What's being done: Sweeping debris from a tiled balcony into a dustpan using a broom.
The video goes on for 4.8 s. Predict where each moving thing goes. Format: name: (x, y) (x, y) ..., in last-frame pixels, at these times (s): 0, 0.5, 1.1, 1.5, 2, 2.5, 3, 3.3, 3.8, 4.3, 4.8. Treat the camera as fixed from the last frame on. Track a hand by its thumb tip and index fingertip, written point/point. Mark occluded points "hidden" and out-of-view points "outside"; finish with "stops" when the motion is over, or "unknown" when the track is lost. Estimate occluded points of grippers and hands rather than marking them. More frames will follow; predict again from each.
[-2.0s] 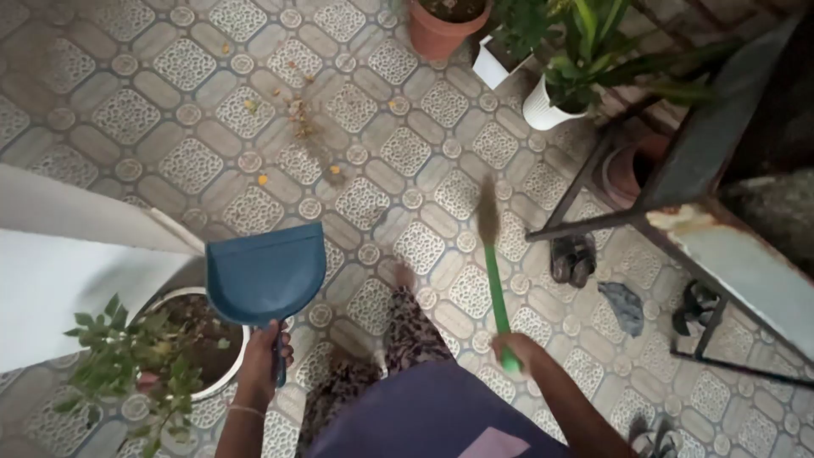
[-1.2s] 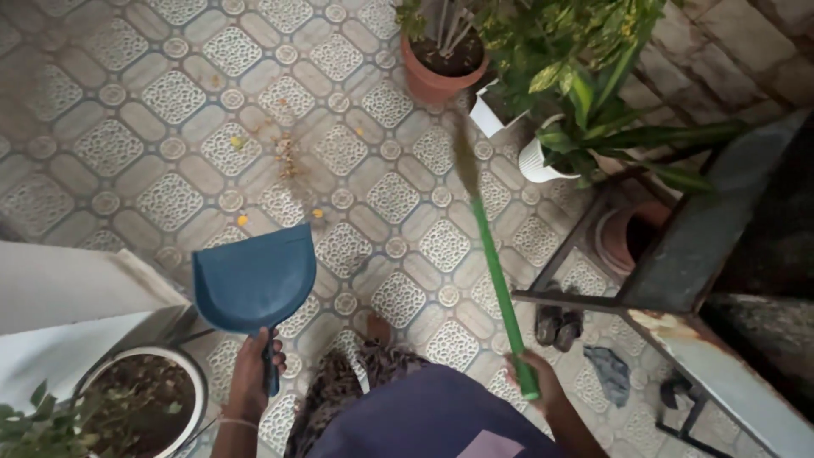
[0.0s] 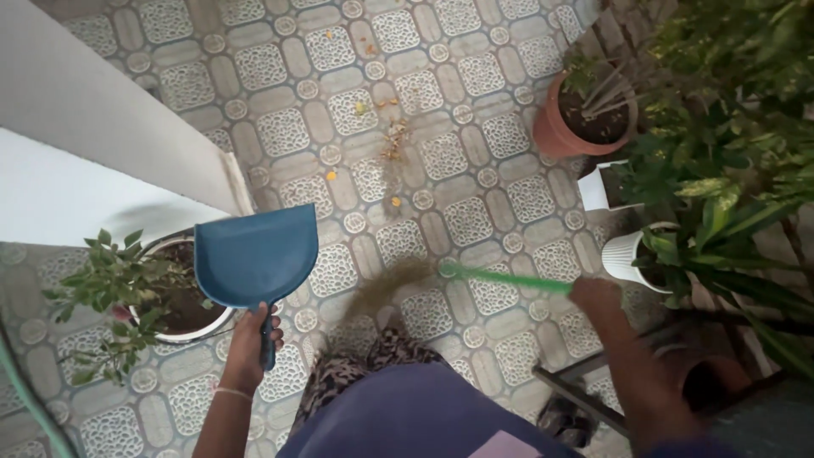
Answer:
blue plastic dustpan: (257, 262) (243, 244) (186, 122) (165, 98) (165, 96) (187, 45) outside outside outside outside outside
grass broom with green handle: (464, 272) (373, 220) (394, 123) (326, 200) (373, 71) (280, 81) outside (274, 27) outside outside outside
left hand: (262, 304)/(272, 311) (251, 286)/(259, 294) (197, 161)/(208, 171) (174, 134)/(187, 145) (172, 134)/(182, 145) (193, 74)/(202, 87) (213, 26)/(222, 36) (195, 0)/(207, 14) outside outside outside
right hand: (579, 288)/(585, 290) (451, 324)/(464, 326) (445, 197)/(458, 202) (399, 233)/(416, 233) (416, 138)/(429, 145) (369, 99)/(379, 101) (405, 40)/(421, 53) (356, 42)/(368, 43) (382, 8)/(391, 14) outside outside

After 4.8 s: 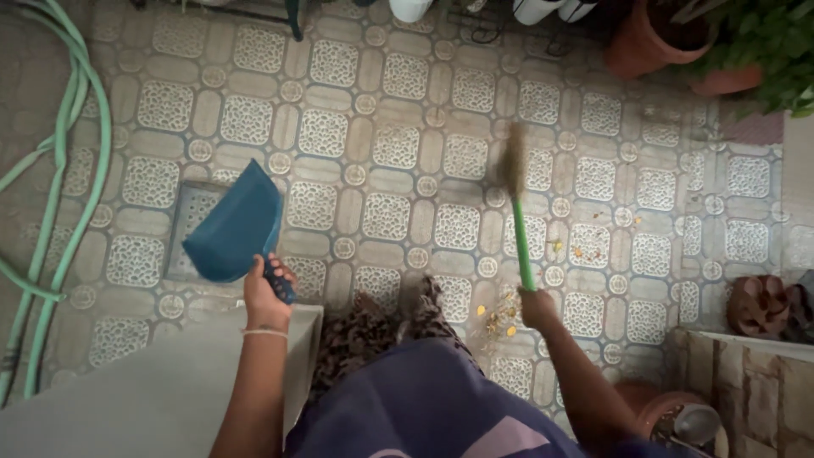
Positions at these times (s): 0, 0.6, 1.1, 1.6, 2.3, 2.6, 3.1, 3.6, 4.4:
blue plastic dustpan: (238, 229) (227, 196) (270, 130) (263, 102) (239, 98) (215, 93) (137, 115) (112, 93) (64, 164)
grass broom with green handle: (519, 216) (353, 195) (556, 143) (384, 156) (510, 92) (330, 140) (316, 66) (346, 55) (147, 106)
left hand: (256, 253)/(269, 255) (248, 218)/(264, 223) (286, 159)/(299, 165) (282, 134)/(296, 138) (260, 130)/(271, 137) (235, 118)/(248, 127) (166, 143)/(177, 148) (139, 119)/(153, 127) (104, 171)/(123, 174)
right hand: (525, 306)/(519, 290) (445, 230)/(451, 228) (535, 219)/(540, 217) (461, 172)/(467, 171) (498, 192)/(498, 180) (440, 185)/(438, 185) (387, 125)/(398, 137) (406, 150)/(400, 137) (247, 90)/(266, 89)

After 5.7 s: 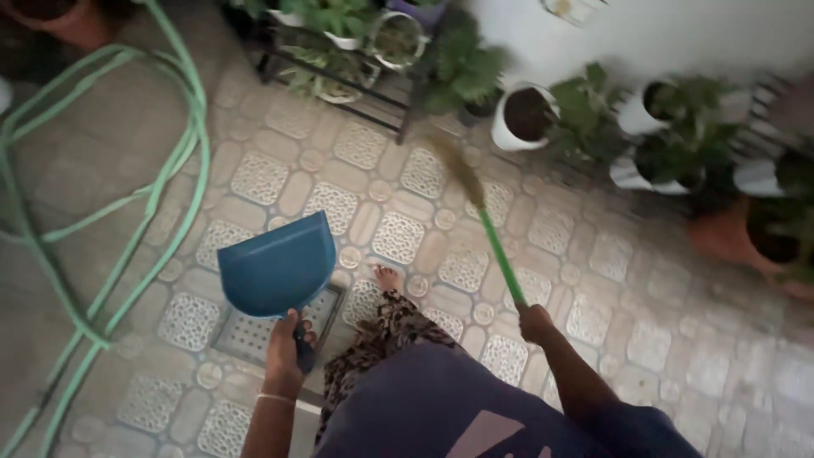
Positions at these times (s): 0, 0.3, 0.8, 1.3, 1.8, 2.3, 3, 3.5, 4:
blue plastic dustpan: (277, 270) (329, 259) (437, 205) (555, 187) (609, 176) (660, 201) (648, 321) (681, 426) (650, 421)
grass broom with green handle: (486, 220) (507, 245) (559, 235) (636, 252) (655, 267) (638, 315) (477, 445) outside outside
left hand: (291, 310)/(301, 313) (335, 299)/(341, 306) (433, 244)/(433, 252) (543, 216)/(538, 225) (591, 195)/(582, 204) (632, 200)/(618, 202) (624, 303)/(613, 298) (652, 403)/(636, 398) (624, 401)/(610, 396)
right hand: (514, 314)/(516, 314) (475, 349)/(478, 348) (602, 337)/(605, 342) (630, 326)/(625, 339) (616, 339)/(607, 356) (588, 391)/(582, 408) (452, 374)/(456, 377) outside outside

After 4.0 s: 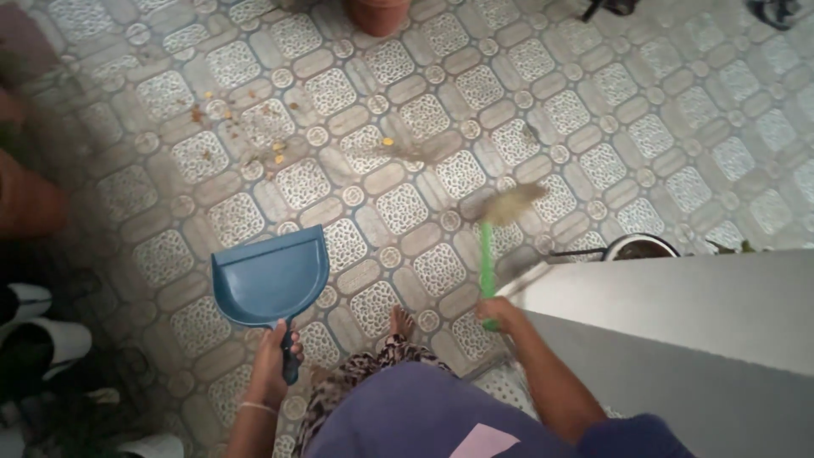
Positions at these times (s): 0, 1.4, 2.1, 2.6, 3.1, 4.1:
blue plastic dustpan: (271, 281) (262, 141) (264, 126) (306, 83) (332, 67) (235, 44)
grass broom with green handle: (487, 252) (354, 139) (481, 153) (381, 78) (559, 90) outside
pile of dry leaves and dirt: (242, 130) (219, 32) (229, 138) stops
left hand: (280, 320)/(289, 327) (271, 175)/(276, 185) (275, 157)/(280, 167) (322, 112)/(329, 121) (349, 93)/(357, 103) (262, 58)/(274, 62)
right hand: (477, 318)/(479, 316) (444, 224)/(450, 220) (462, 214)/(465, 211) (487, 154)/(494, 144) (538, 119)/(543, 118) (428, 40)/(431, 44)

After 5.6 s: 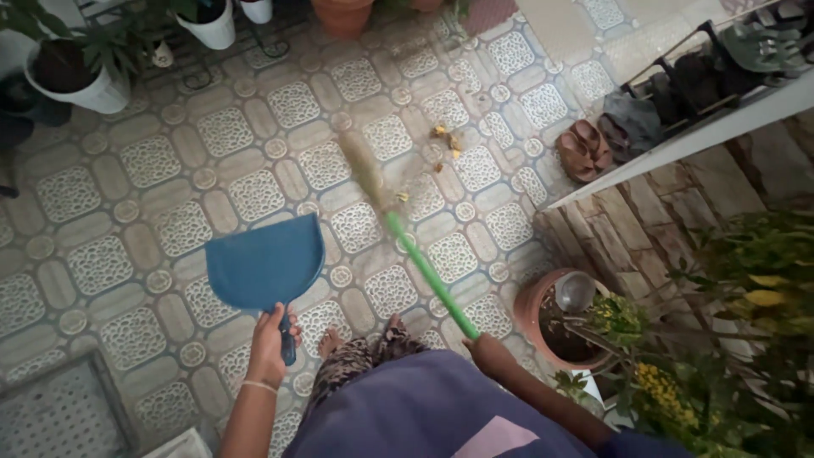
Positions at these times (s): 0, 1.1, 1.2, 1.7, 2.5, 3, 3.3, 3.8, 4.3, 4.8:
blue plastic dustpan: (266, 267) (281, 257) (279, 258) (236, 217) (151, 146) (164, 98) (171, 61) (139, 26) outside outside
grass broom with green handle: (403, 238) (445, 288) (462, 247) (379, 227) (375, 119) (304, 149) (398, 64) (285, 106) (270, 31) (239, 26)
pile of dry leaves and dirt: (435, 153) (468, 118) stops
left hand: (280, 301)/(288, 309) (294, 292)/(302, 298) (291, 294)/(300, 300) (249, 249)/(257, 257) (162, 179)/(171, 188) (174, 129)/(186, 140) (183, 90)/(192, 102) (154, 55)/(165, 66) (78, 15)/(94, 32) outside/(120, 9)
right hand: (463, 338)/(480, 350) (534, 320)/(546, 324) (545, 304)/(557, 309) (462, 308)/(478, 308) (405, 214)/(416, 218) (381, 171)/(384, 173) (423, 126)/(431, 135) (369, 133)/(377, 132) (317, 80)/(333, 92) (270, 90)/(283, 93)

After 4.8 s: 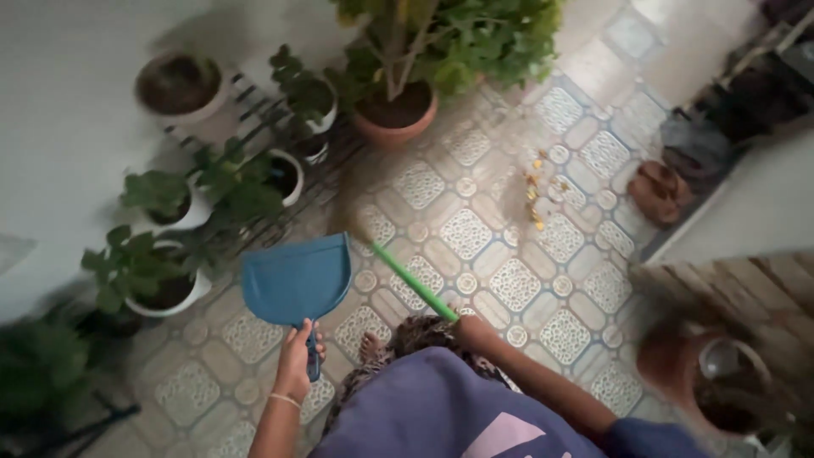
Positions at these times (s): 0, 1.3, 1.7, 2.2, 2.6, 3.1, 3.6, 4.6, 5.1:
blue plastic dustpan: (298, 282) (507, 170) (508, 143) (498, 125) (513, 131) (493, 116) (518, 126) (620, 133) (641, 98)
grass broom with green handle: (388, 260) (629, 200) (613, 240) (531, 228) (599, 200) (533, 185) (618, 200) (694, 194) (685, 163)
pile of dry leaves and dirt: (535, 188) (603, 163) (637, 122) (644, 103) (652, 76) (644, 70) (685, 50) (725, 80) (729, 55)
left hand: (308, 318)/(316, 325) (499, 198)/(500, 208) (493, 167)/(487, 177) (477, 142)/(469, 149) (492, 146)/(484, 152) (472, 132)/(465, 140) (496, 140)/(488, 146) (602, 154)/(596, 163) (630, 116)/(626, 126)
right hand: (450, 327)/(456, 319) (664, 280)/(672, 292) (601, 356)/(597, 376) (496, 257)/(492, 265) (534, 291)/(538, 290) (498, 215)/(495, 222) (573, 292)/(576, 296) (669, 284)/(674, 289) (674, 211)/(676, 220)

